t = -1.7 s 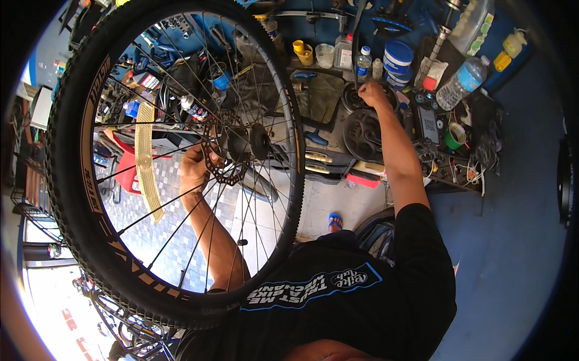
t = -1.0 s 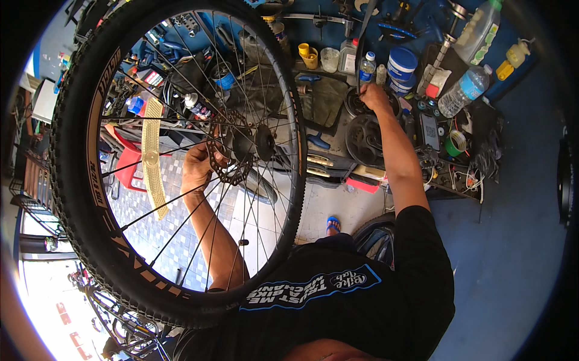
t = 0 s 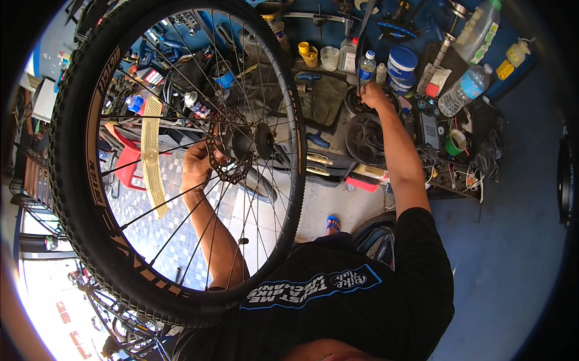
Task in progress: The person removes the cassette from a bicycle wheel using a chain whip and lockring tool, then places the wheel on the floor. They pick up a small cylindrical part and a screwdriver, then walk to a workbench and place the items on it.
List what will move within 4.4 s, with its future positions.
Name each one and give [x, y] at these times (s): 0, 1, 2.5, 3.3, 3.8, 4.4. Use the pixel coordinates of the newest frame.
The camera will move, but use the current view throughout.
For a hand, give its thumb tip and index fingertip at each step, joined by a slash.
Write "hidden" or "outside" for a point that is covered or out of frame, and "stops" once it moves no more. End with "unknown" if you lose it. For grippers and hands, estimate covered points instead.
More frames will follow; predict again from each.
bicycle wheel with tan-lettered rim and disc rotor: [181, 156] [181, 157] [281, 126] [185, 141] [186, 157] [189, 154]
small dark toothed hub piece: hidden hidden hidden [235, 138] [243, 145] [246, 144]
right hand: [361, 96]/[359, 95] [354, 94]/[353, 89] [361, 182]/[357, 173] [296, 173]/[295, 174] [237, 151]/[241, 135] [242, 144]/[245, 133]

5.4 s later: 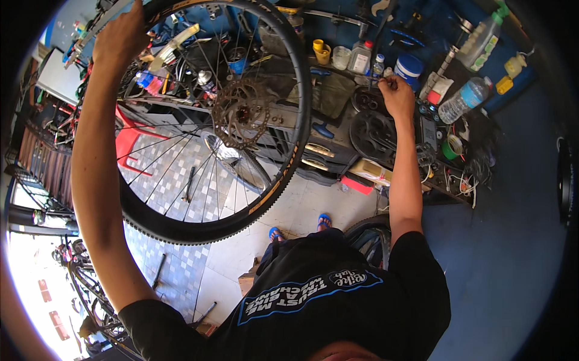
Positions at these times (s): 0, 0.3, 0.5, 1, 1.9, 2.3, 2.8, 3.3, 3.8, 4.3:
small dark toothed hub piece: [391, 84] [393, 102] [384, 101] hidden hidden hidden hidden hidden hidden hidden
small metal hub ring: hidden hidden hidden hidden [259, 111] [261, 109] [253, 113] [252, 113] [273, 101] [375, 93]
right hand: [381, 80]/[386, 81] [382, 104]/[389, 114] [375, 100]/[382, 113] [343, 99]/[338, 92] [262, 111]/[263, 104] [262, 110]/[266, 105] [253, 114]/[258, 110] [253, 116]/[257, 111] [272, 102]/[275, 102] [376, 91]/[377, 92]

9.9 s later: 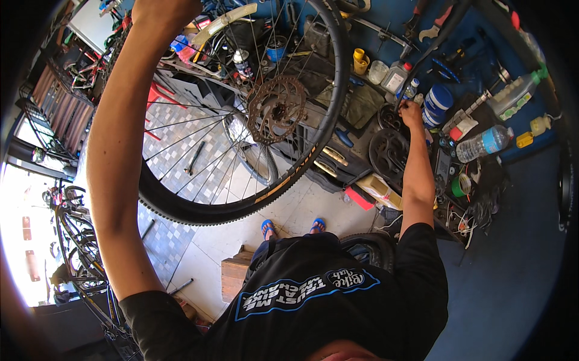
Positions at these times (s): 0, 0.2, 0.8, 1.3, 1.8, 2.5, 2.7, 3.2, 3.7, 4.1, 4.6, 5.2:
bicycle wheel with tan-lettered rim and disc rotor: [237, 105] [239, 102] [240, 99] [241, 99] [242, 98] [241, 99] [240, 99] [242, 99] [237, 102] [236, 104] [217, 111] [198, 174]
small metal hub ring: [401, 106] [402, 107] [401, 101] [407, 100] [418, 101] [406, 104] [405, 102] [402, 105] [392, 110] hidden hidden hidden
left hand: outside outside outside outside outside outside outside outside outside [179, 4]/outside [122, 101]/[104, 75] [189, 153]/[194, 146]
right hand: [401, 104]/[399, 104] [400, 103]/[398, 102] [403, 98]/[403, 95] [409, 96]/[409, 92] [421, 96]/[418, 94] [411, 101]/[407, 97] [410, 101]/[407, 97] [398, 103]/[397, 102] [392, 112]/[392, 112] [394, 111]/[392, 111] [389, 124]/[388, 117] [339, 152]/[339, 148]

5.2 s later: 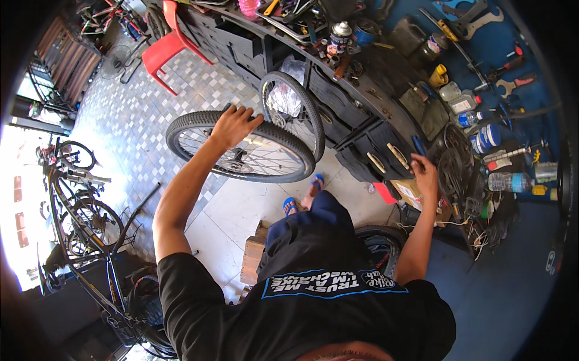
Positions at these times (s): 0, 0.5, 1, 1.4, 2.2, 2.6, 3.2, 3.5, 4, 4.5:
bicycle wheel with tan-lettered rim and disc rotor: [241, 147] [252, 137] [250, 111] [245, 100] [235, 102] [239, 92] [248, 89] stops
bicycle wheel with black knobby tire: [292, 116] [292, 116] [289, 115] [289, 118] [268, 111] [269, 93] [281, 91] stops
left hand: [249, 124]/[258, 117] [238, 128]/[244, 126] [240, 92]/[247, 92] [234, 86]/[242, 80] [220, 87]/[227, 84] [228, 78]/[237, 69] [250, 135]/[250, 127] [288, 133]/[288, 128] [321, 139]/[320, 133] [302, 132]/[301, 129]
right hand: [413, 160]/[412, 155] [362, 138]/[354, 135] [312, 118]/[321, 114] [295, 107]/[309, 98] [265, 101]/[273, 98] [275, 82]/[284, 80] [305, 117]/[305, 111] [363, 115]/[366, 114] [375, 112]/[376, 107] [359, 102]/[354, 95]

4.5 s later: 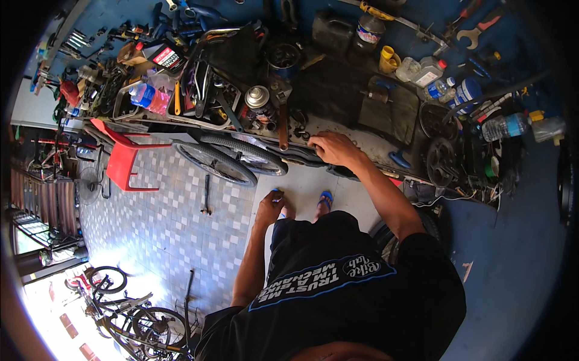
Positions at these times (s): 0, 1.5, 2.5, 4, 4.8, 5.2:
cylindrical metal hub part with axle: [377, 95] [377, 95] [377, 95] [380, 98] [365, 114] [355, 129]
left hand: [284, 199]/[281, 193] [338, 169]/[335, 164] [346, 140]/[345, 135] [323, 182]/[320, 175] [190, 105]/[187, 101] [199, 63]/[193, 64]
right hand: [320, 149]/[311, 143] [335, 131]/[338, 124] [353, 148]/[355, 137] [381, 104]/[382, 87] [372, 119]/[376, 127] [361, 141]/[374, 134]

